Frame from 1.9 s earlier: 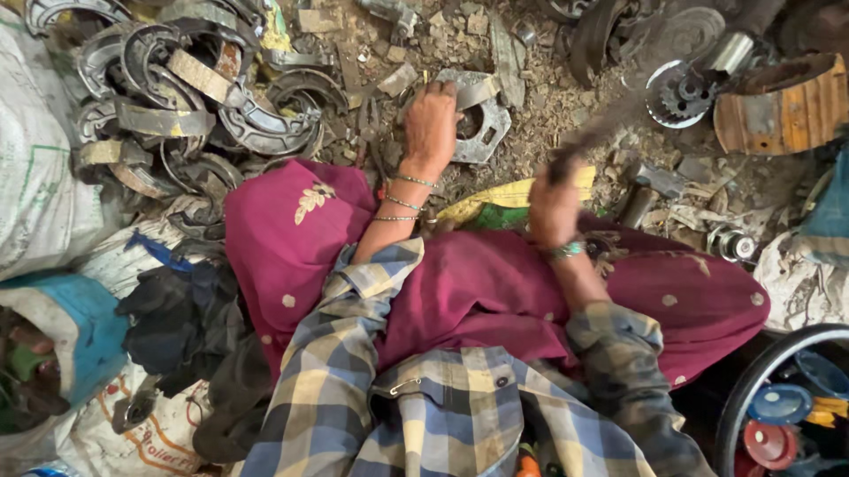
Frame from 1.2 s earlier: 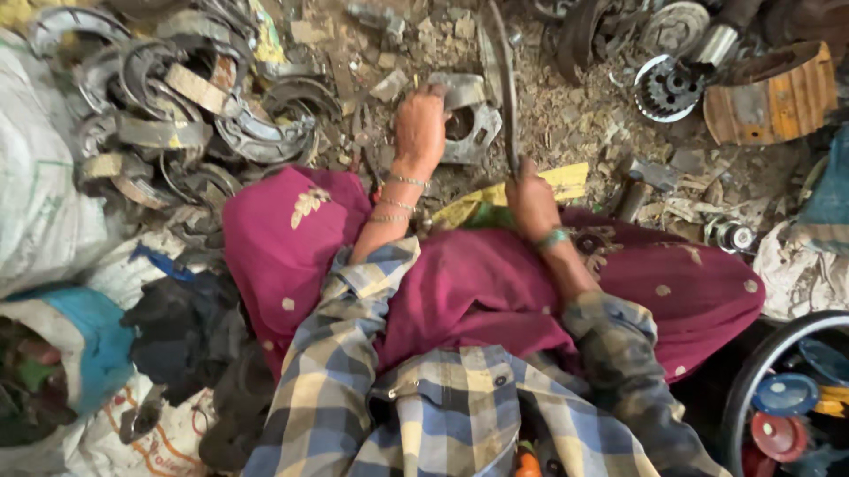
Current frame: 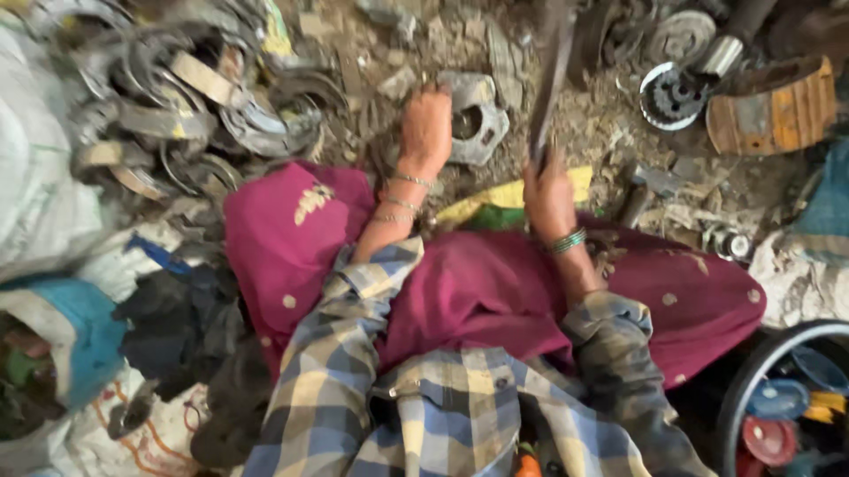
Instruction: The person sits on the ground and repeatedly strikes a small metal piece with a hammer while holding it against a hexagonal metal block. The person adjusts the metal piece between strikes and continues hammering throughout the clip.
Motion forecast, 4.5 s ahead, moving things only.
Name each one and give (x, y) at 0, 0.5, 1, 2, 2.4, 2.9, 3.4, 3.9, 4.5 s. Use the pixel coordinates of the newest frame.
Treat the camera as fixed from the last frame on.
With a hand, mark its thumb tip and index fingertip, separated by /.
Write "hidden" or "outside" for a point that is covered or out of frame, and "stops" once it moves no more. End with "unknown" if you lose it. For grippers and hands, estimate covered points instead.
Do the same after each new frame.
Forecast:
long curved metal blade: (548, 80) (516, 105) (530, 85) (502, 100) (701, 162) (711, 118) (713, 122) (713, 110) (722, 145)
right hand: (527, 163)/(545, 145) (504, 177)/(524, 153) (514, 172)/(531, 154) (502, 176)/(517, 163) (563, 156)/(580, 145) (562, 154)/(582, 145) (583, 161)/(604, 148) (589, 155)/(611, 145) (591, 158)/(605, 147)

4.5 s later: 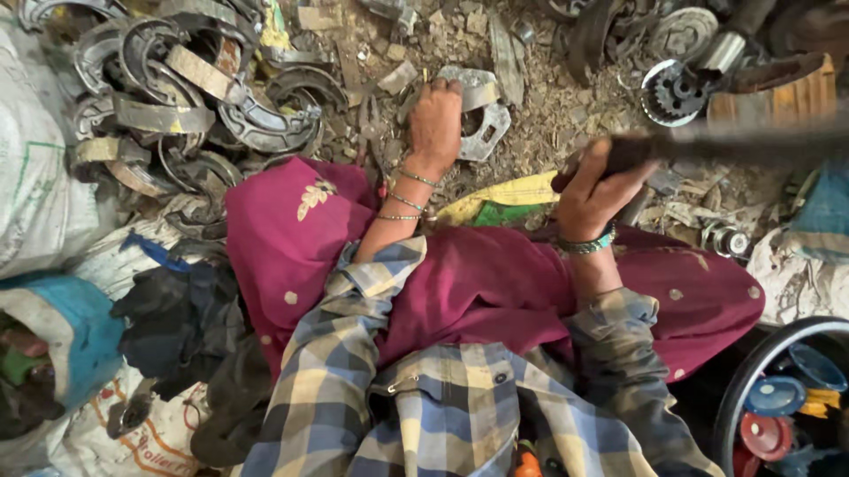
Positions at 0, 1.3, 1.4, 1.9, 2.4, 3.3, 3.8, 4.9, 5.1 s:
long curved metal blade: (723, 143) (507, 75) (547, 72) (526, 70) (514, 102) (715, 137) (708, 122) (513, 108) (510, 111)
curved metal brake shoe: (468, 95) (466, 95) (466, 96) (474, 99) (462, 91) (471, 117) (469, 112) (429, 89) (416, 78)
left hand: (448, 103)/(450, 95) (447, 100)/(452, 100) (449, 98)/(455, 90) (453, 98)/(459, 93) (441, 97)/(448, 87) (451, 122)/(458, 111) (451, 112)/(455, 108) (450, 87)/(440, 83) (428, 63)/(422, 48)
right hand: (591, 155)/(606, 144) (514, 162)/(530, 150) (527, 151)/(543, 140) (513, 162)/(531, 146) (509, 171)/(526, 154) (562, 155)/(586, 145) (543, 167)/(558, 161) (493, 183)/(507, 173) (488, 186)/(505, 176)

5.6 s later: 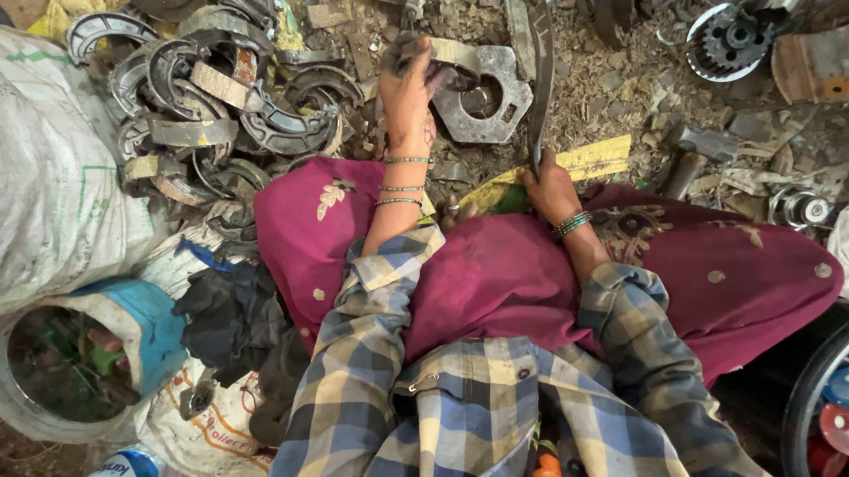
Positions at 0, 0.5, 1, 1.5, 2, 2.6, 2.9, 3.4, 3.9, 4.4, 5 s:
long curved metal blade: (543, 82) (544, 81) (542, 79) (541, 86) (540, 82) (546, 84) (590, 81) (647, 89) (611, 83) (620, 75) (639, 82)
curved metal brake shoe: (438, 56) (437, 56) (453, 60) (514, 94) (511, 95) (512, 100) (514, 101) (521, 106) stops
left hand: (427, 47)/(421, 41) (412, 42)/(422, 47) (447, 41)/(456, 65) (514, 79)/(507, 84) (513, 80)/(503, 88) (510, 80)/(498, 98) (513, 80)/(501, 103) (520, 87)/(508, 104) (527, 89)/(511, 107) (521, 79)/(509, 103) (526, 81)/(508, 106)
right hand: (522, 169)/(541, 157) (521, 165)/(542, 154) (521, 165)/(541, 155) (518, 164)/(539, 152) (516, 164)/(538, 146) (537, 167)/(535, 145) (557, 196)/(586, 162) (587, 195)/(615, 166) (569, 194)/(592, 170) (575, 183)/(597, 161) (584, 187)/(603, 167)

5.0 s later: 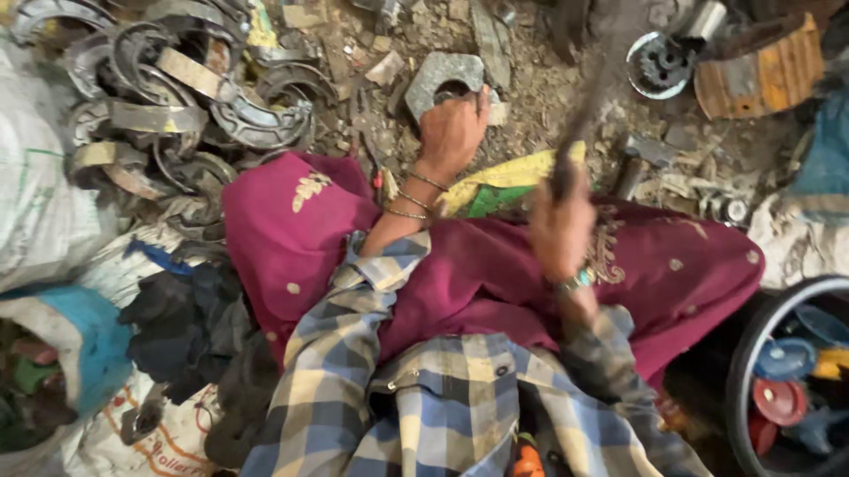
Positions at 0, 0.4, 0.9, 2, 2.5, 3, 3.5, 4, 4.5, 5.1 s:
long curved metal blade: (590, 95) (524, 95) (526, 104) (527, 118) (513, 108) (561, 88) (686, 130) (718, 195) (724, 228) (691, 204)
right hand: (546, 190)/(562, 172) (516, 191)/(533, 165) (518, 191)/(538, 168) (521, 195)/(541, 178) (512, 196)/(524, 178) (525, 193)/(540, 178) (552, 186)/(573, 171) (575, 188)/(595, 177) (594, 198)/(614, 184) (565, 189)/(586, 178)

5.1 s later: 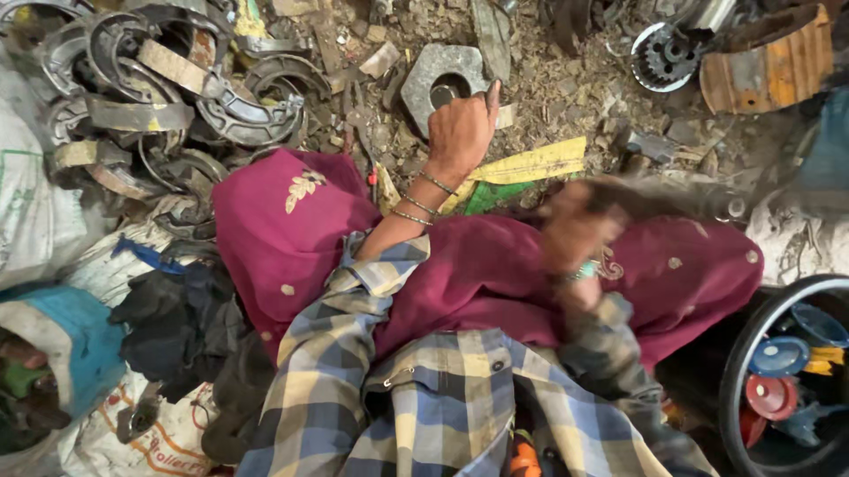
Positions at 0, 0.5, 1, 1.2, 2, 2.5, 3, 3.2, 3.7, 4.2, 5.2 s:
long curved metal blade: (690, 201) (732, 237) (738, 216) (524, 98) (725, 149) (708, 118) (594, 98) (714, 186) (730, 216) (739, 205) (702, 119)
right hand: (563, 184)/(584, 172) (617, 191)/(630, 182) (628, 197)/(654, 186) (512, 189)/(527, 177) (598, 179)/(630, 171) (589, 174)/(610, 169) (550, 181)/(576, 164) (572, 178)/(613, 172) (603, 188)/(640, 178) (620, 191)/(645, 182) (586, 180)/(608, 166)

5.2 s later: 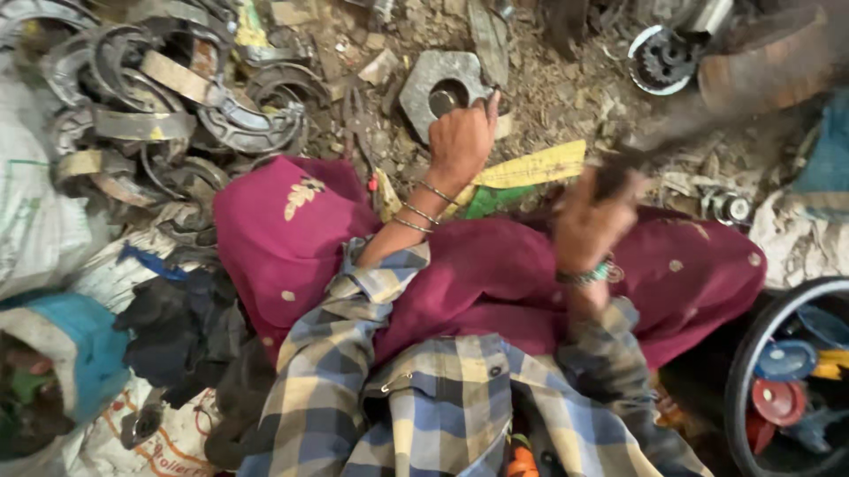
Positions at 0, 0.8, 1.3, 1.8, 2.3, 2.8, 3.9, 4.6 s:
long curved metal blade: (703, 122) (519, 101) (569, 99) (654, 135) (709, 201) (719, 215) (588, 112) (553, 91)
left hand: (500, 100)/(480, 120) (503, 99)/(483, 118) (497, 95)/(479, 118) (487, 85)/(474, 110) (495, 93)/(479, 116) (498, 94)/(480, 116) (497, 96)/(478, 118) (490, 92)/(475, 115)
right hand: (587, 184)/(609, 170) (521, 188)/(536, 165) (533, 181)/(554, 167) (550, 184)/(558, 166) (571, 186)/(587, 174) (573, 185)/(588, 178) (549, 186)/(564, 170) (527, 188)/(546, 172)

